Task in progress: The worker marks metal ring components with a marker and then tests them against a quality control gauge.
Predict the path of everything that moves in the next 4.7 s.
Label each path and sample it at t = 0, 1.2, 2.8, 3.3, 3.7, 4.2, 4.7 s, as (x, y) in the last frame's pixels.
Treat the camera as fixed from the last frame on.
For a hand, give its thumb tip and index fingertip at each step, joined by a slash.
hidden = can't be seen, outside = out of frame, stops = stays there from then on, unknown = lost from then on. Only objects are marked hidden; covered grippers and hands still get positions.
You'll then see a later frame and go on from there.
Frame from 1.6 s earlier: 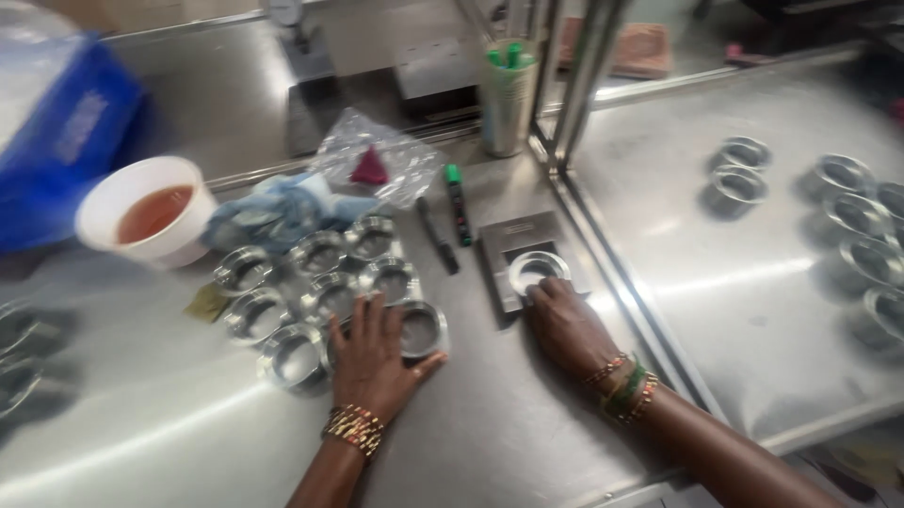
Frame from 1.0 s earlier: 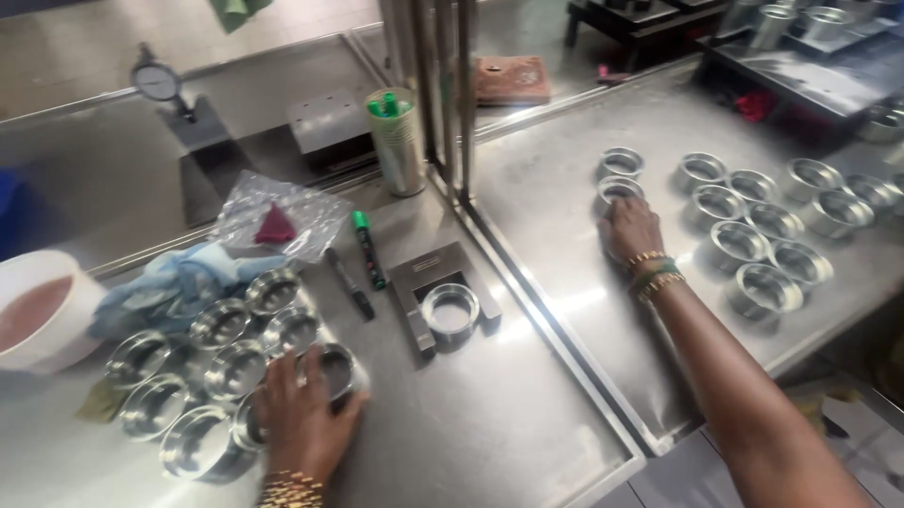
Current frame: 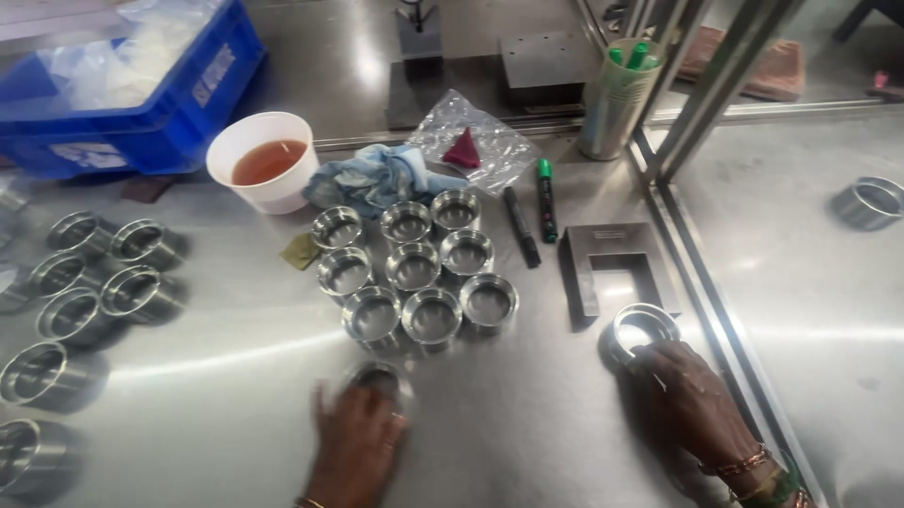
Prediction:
steel ring: (379, 388) (315, 234) stops
steel ring: (644, 332) (634, 265) (289, 270) (299, 277) (308, 283) stops
steel ring: (873, 200) (862, 186) (624, 277) (614, 290) (629, 289) (449, 402) (300, 329)
steel ring: outside outside hidden outside (842, 346) (644, 328) (641, 282)
left hand: (402, 418)/(392, 395) (628, 338)/(611, 290) (330, 289)/(303, 289) (559, 339)/(532, 292) (669, 327)/(645, 309) (479, 445)/(466, 421) (348, 339)/(321, 336)
right hand: (634, 374)/(629, 366) (831, 213)/(859, 185) (636, 318)/(628, 305) outside (818, 369)/(818, 363) (638, 364)/(632, 360) (619, 320)/(624, 310)

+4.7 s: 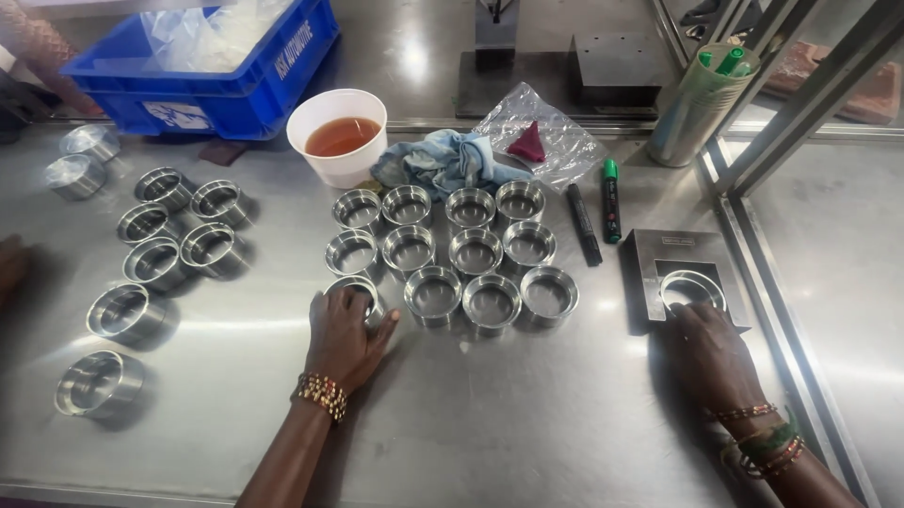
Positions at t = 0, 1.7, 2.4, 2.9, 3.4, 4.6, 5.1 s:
steel ring: (352, 298) hidden (400, 311) stops
steel ring: (692, 294) (622, 311) (641, 391) (407, 376) stops
steel ring: hidden outside (726, 361) (713, 307) (657, 303) (450, 376) (461, 366)
steel ring: outside outside outside outside outside (758, 347) (783, 308)
left hand: (394, 313)/(368, 308) (481, 326)/(481, 287) (670, 439)/(652, 417) (434, 402)/(415, 394) unknown
right hand: (665, 328)/(671, 320) outside (732, 398)/(728, 389) (694, 341)/(697, 345) outside (708, 372)/(707, 375) (722, 344)/(715, 324)

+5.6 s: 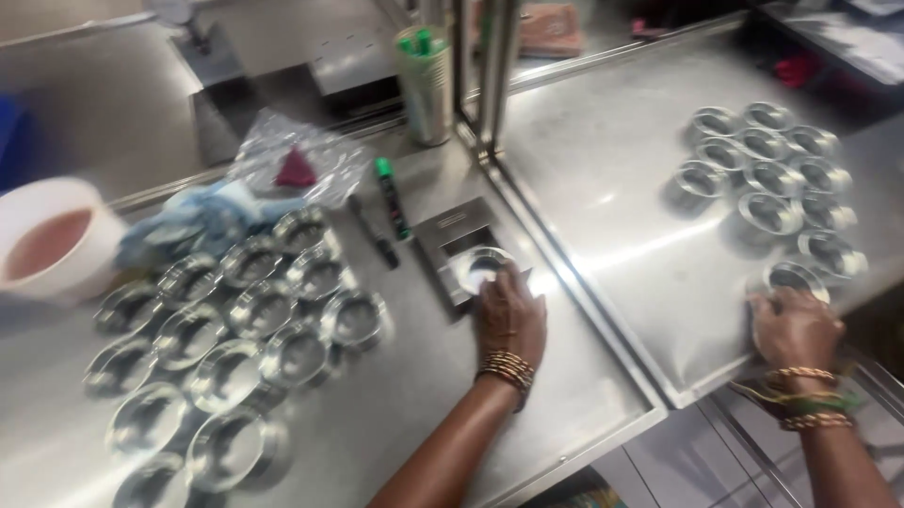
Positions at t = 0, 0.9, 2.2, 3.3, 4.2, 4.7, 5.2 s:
steel ring: (484, 270) (307, 423) (284, 430) stops
steel ring: (795, 284) (485, 274) (340, 390) (348, 382) stops
steel ring: (699, 179) (699, 179) (492, 325) (485, 377) outside hidden hidden
steel ring: (770, 213) (770, 213) (770, 213) (702, 249) (472, 262) stops
steel ring: (831, 254) (831, 254) (831, 254) (831, 254) (831, 254) (831, 254) (728, 249)
left hand: (539, 304)/(512, 270) (369, 427)/(346, 397) (384, 412)/(370, 395) (517, 400)/(501, 385) outside unknown
right hand: (750, 299)/(769, 298) (496, 304)/(495, 301) (509, 349)/(506, 344) (683, 265)/(693, 267) (483, 291)/(482, 286) (695, 238)/(723, 215) (722, 267)/(731, 270)

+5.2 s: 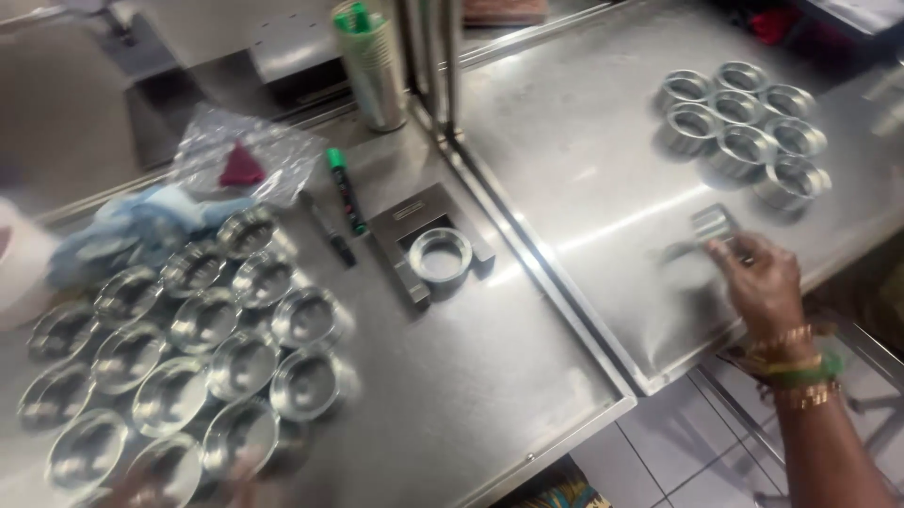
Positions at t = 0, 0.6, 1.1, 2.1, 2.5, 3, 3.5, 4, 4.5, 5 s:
steel ring: (439, 255) (491, 304) outside outside stops
steel ring: (713, 226) (592, 251) (479, 296) (457, 262) (482, 268) (377, 457) (322, 496) stops
steel ring: (795, 179) hidden hidden (818, 197) (702, 210) (482, 300) (464, 267) (470, 270) (474, 278) (396, 445)
left hand: (321, 420)/(283, 376) (510, 323)/(505, 318) outside (519, 279)/(481, 259) (517, 275)/(515, 273) (417, 488)/(413, 460) outside outside outside outside
right hand: (712, 242)/(722, 244) (609, 289)/(598, 275) (488, 333)/(485, 329) (773, 211)/(793, 213) (693, 234)/(696, 240) (498, 330)/(494, 324) (472, 305)/(475, 293) (486, 310)/(486, 301) (486, 325)/(489, 311) (431, 477)/(434, 462)

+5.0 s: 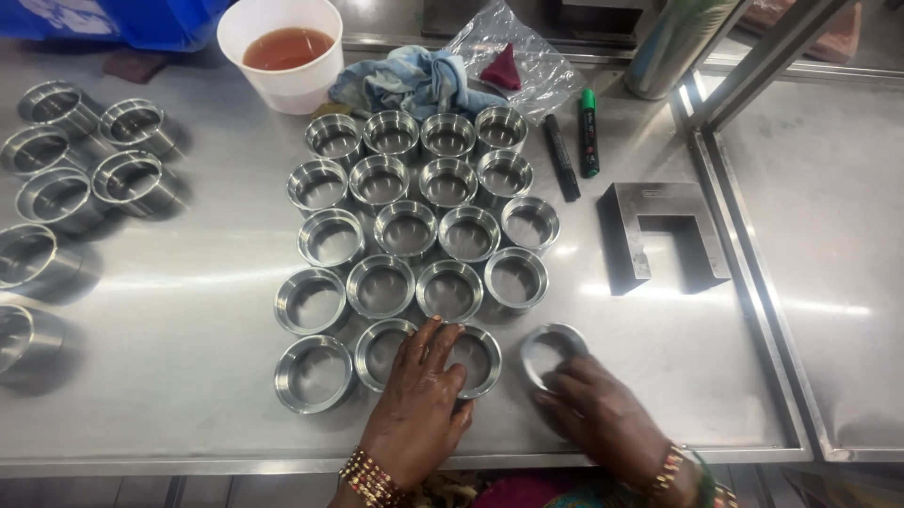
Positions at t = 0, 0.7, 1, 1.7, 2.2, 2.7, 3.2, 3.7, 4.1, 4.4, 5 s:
steel ring: (554, 354) (534, 340) (534, 340) (534, 340) (534, 340) (534, 340) hidden hidden hidden hidden hidden
steel ring: outside outside outside outside outside outside outside outside (776, 274) (759, 220) (763, 206)
left hand: (470, 407)/(454, 386) (448, 278)/(414, 223) (276, 174)/(235, 141) (295, 133)/(291, 110) (254, 144)/(266, 131) (194, 240)/(184, 197) (381, 244)/(377, 210) (587, 301)/(574, 250) (602, 302)/(590, 251) (631, 310)/(622, 264) (689, 289)/(662, 232)
right hand: (542, 401)/(546, 391) (593, 250)/(600, 212) (538, 160)/(545, 136) (534, 121)/(518, 109) (557, 191)/(579, 146) (541, 214)/(560, 149) outside (881, 322)/(873, 316) (702, 316)/(693, 311) (652, 264)/(645, 263) (814, 234)/(829, 212)

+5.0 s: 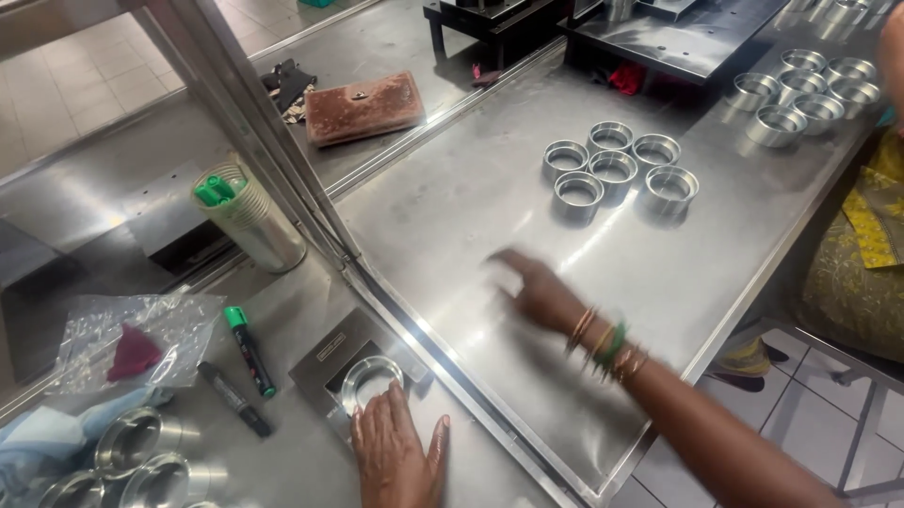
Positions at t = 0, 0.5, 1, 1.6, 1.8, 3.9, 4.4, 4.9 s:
steel ring: (371, 384) (378, 371) (377, 368) (375, 370) (377, 373) hidden (416, 402) (230, 489)
steel ring: (578, 190) (575, 201) (569, 202) (574, 197) (575, 199) (593, 196) (533, 264) (387, 376)
right hand: (491, 290)/(488, 263) (566, 224)/(565, 215) (548, 217)/(568, 191) (583, 193)/(608, 182) (575, 206)/(590, 191) (568, 220)/(582, 210) (530, 289)/(532, 284) (400, 414)/(396, 411)

